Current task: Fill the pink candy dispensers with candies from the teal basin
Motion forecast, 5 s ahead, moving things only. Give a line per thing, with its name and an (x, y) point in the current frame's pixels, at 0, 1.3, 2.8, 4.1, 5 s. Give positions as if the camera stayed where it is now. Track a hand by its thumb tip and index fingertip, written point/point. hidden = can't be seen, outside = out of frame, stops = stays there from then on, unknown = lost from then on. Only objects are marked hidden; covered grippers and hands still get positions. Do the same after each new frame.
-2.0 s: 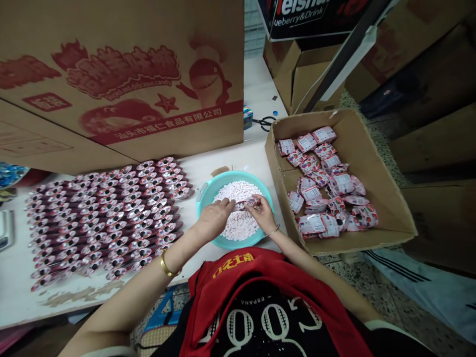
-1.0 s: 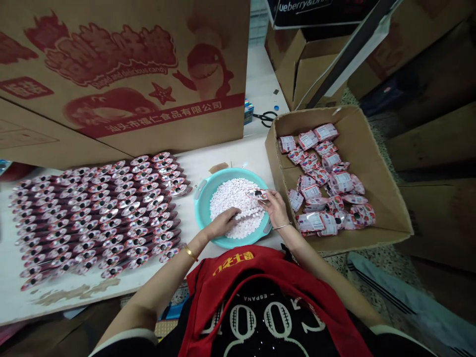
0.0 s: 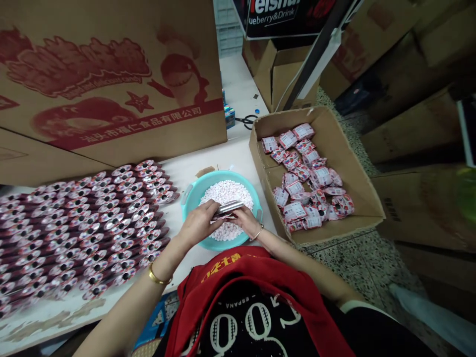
metal candy scoop: (228, 206) (225, 203) (215, 217) (220, 215) (234, 210)
pink candy dispenser: (230, 213) (169, 204) stops
pink candy dispenser: (295, 211) (300, 198) (227, 198) (242, 197) (235, 214)
left hand: (224, 218)/(222, 209) (224, 208)/(228, 205) (209, 221)/(213, 219) (213, 220)/(218, 213) (223, 218)/(224, 207)
right hand: (232, 206)/(230, 205) (296, 201)/(303, 195) (243, 207)/(240, 197) (244, 203)/(241, 193) (233, 213)/(231, 199)

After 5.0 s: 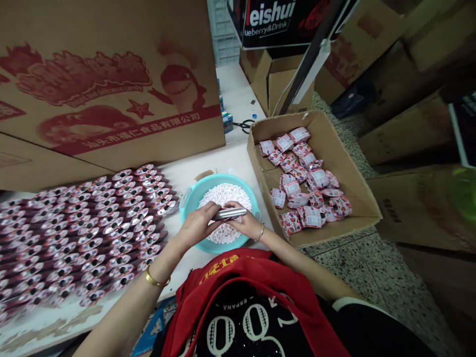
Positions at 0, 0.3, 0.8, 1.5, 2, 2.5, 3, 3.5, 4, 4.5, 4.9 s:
metal candy scoop: (231, 212) (165, 203) (171, 212) (227, 217) (221, 215) (221, 205) (225, 219) (219, 214) (224, 206) (182, 208) (161, 224)
pink candy dispenser: (231, 215) (171, 208) (169, 209) (168, 217) (168, 217) (168, 217) (168, 217) (168, 217) hidden hidden hidden
pink candy dispenser: (278, 197) (278, 197) (277, 195) (259, 205) (244, 210) (239, 210) (248, 199) (239, 208) (228, 214) (187, 215) (167, 227)
left hand: (220, 220)/(221, 209) (170, 214)/(164, 210) (173, 220)/(167, 214) (224, 223)/(232, 219) (212, 222)/(217, 216) (207, 212)/(213, 211) (224, 227)/(228, 222) (208, 220)/(213, 215) (216, 221)/(218, 209) (182, 222)/(179, 216) (166, 235)/(161, 231)
right hand: (230, 215)/(228, 201) (280, 200)/(273, 189) (277, 199)/(276, 187) (255, 208)/(261, 199) (244, 213)/(240, 203) (241, 214)/(234, 203) (244, 204)/(247, 195) (239, 213)/(235, 201) (229, 220)/(226, 211) (287, 196)/(296, 188) (286, 196)/(293, 188)

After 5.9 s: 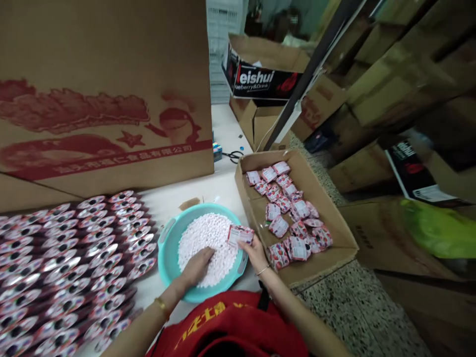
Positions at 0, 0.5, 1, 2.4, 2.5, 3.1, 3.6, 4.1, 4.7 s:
metal candy scoop: (211, 252) (207, 252) (211, 249) (211, 248) (214, 249) (207, 248) (146, 274) (159, 260) (200, 231)
pink candy dispenser: (240, 236) (241, 237) (224, 250) (223, 249) (223, 251) (206, 259) (140, 287) hidden hidden
pink candy dispenser: (279, 226) (279, 226) (279, 226) (279, 226) (279, 226) (279, 226) (275, 222) (272, 221) (272, 234)
left hand: (208, 259)/(216, 253) (200, 260)/(205, 250) (199, 259)/(204, 259) (199, 258)/(206, 254) (200, 259)/(206, 256) (199, 265)/(198, 255) (142, 292)/(138, 290) (155, 276)/(151, 270) (195, 243)/(197, 237)
right hand: (239, 240)/(241, 232) (238, 244)/(242, 233) (228, 253)/(221, 242) (229, 252)/(222, 241) (229, 253)/(221, 242) (248, 237)/(253, 221) (266, 229)/(280, 214) (281, 219)/(271, 215) (283, 232)/(271, 223)

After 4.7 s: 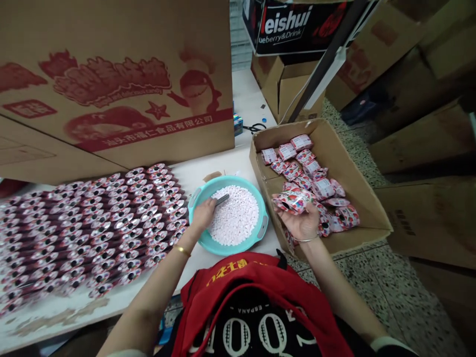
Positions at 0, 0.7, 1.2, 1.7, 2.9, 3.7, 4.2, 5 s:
metal candy scoop: (222, 199) (234, 225) (214, 218) (227, 218) (229, 214) (226, 216) (224, 217) (217, 228)
pink candy dispenser: (292, 201) (259, 215) (243, 215) (240, 219) (246, 211) (246, 209) (242, 213) (216, 237)
left hand: (217, 208)/(219, 204) (229, 229)/(234, 223) (205, 226)/(211, 218) (213, 220)/(219, 222) (216, 222)/(224, 218) unknown
right hand: (304, 200)/(292, 192) (273, 203)/(259, 207) (247, 218)/(247, 209) (239, 225)/(238, 215) (250, 215)/(247, 206) (249, 215)/(247, 205) (249, 218)/(243, 208) (236, 232)/(234, 221)

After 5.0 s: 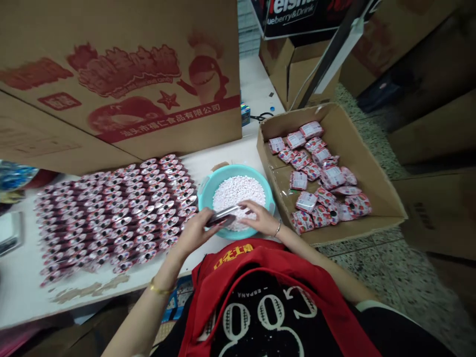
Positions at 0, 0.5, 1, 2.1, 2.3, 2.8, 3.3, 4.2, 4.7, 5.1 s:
metal candy scoop: (225, 212) (193, 222) (219, 212) (235, 201) (241, 199) (237, 202) (235, 207) (235, 215) (194, 233) (223, 201)
pink candy dispenser: (223, 220) (192, 228) hidden hidden hidden hidden hidden hidden hidden hidden
pink candy dispenser: (306, 201) (300, 201) hidden (249, 202) (249, 202) (259, 194) (256, 195) (235, 222) (193, 239) hidden
left hand: (219, 225)/(216, 220) (195, 232)/(190, 228) (211, 214)/(214, 215) (229, 203)/(230, 204) (231, 202)/(233, 204) (234, 205)/(239, 204) (227, 212)/(232, 207) (225, 228)/(225, 218) (195, 242)/(191, 236) (216, 211)/(218, 204)
right hand: (243, 216)/(240, 206) (296, 207)/(300, 189) unknown

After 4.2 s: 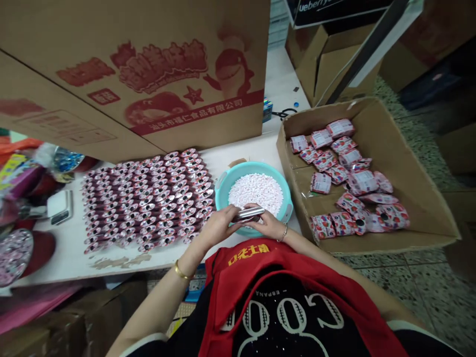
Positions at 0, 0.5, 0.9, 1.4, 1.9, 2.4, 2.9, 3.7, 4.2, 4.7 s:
metal candy scoop: (250, 211) (208, 224) (238, 196) (255, 208) (250, 198) (254, 186) (256, 205) (258, 194) (250, 219) (210, 233)
pink candy dispenser: (250, 218) (207, 229) hidden hidden hidden hidden hidden hidden hidden hidden
pink candy dispenser: (321, 182) (315, 180) (326, 174) (294, 191) (268, 196) (269, 196) (275, 189) (264, 198) (249, 223) (210, 235)
left hand: (239, 223)/(240, 213) (209, 233)/(205, 227) (230, 205)/(232, 199) (251, 213)/(259, 211) (238, 203)/(245, 199) (241, 191)/(246, 189) (253, 211)/(260, 209) (246, 199)/(250, 199) (240, 229)/(242, 218) (207, 243)/(207, 235)
right hand: (246, 221)/(244, 206) (315, 188)/(317, 172) (316, 176)/(326, 166) (289, 195)/(296, 184) (270, 201)/(267, 190) (271, 201)/(267, 190) (272, 194)/(275, 185) (266, 203)/(261, 192) (244, 228)/(239, 215) (292, 193)/(290, 188)

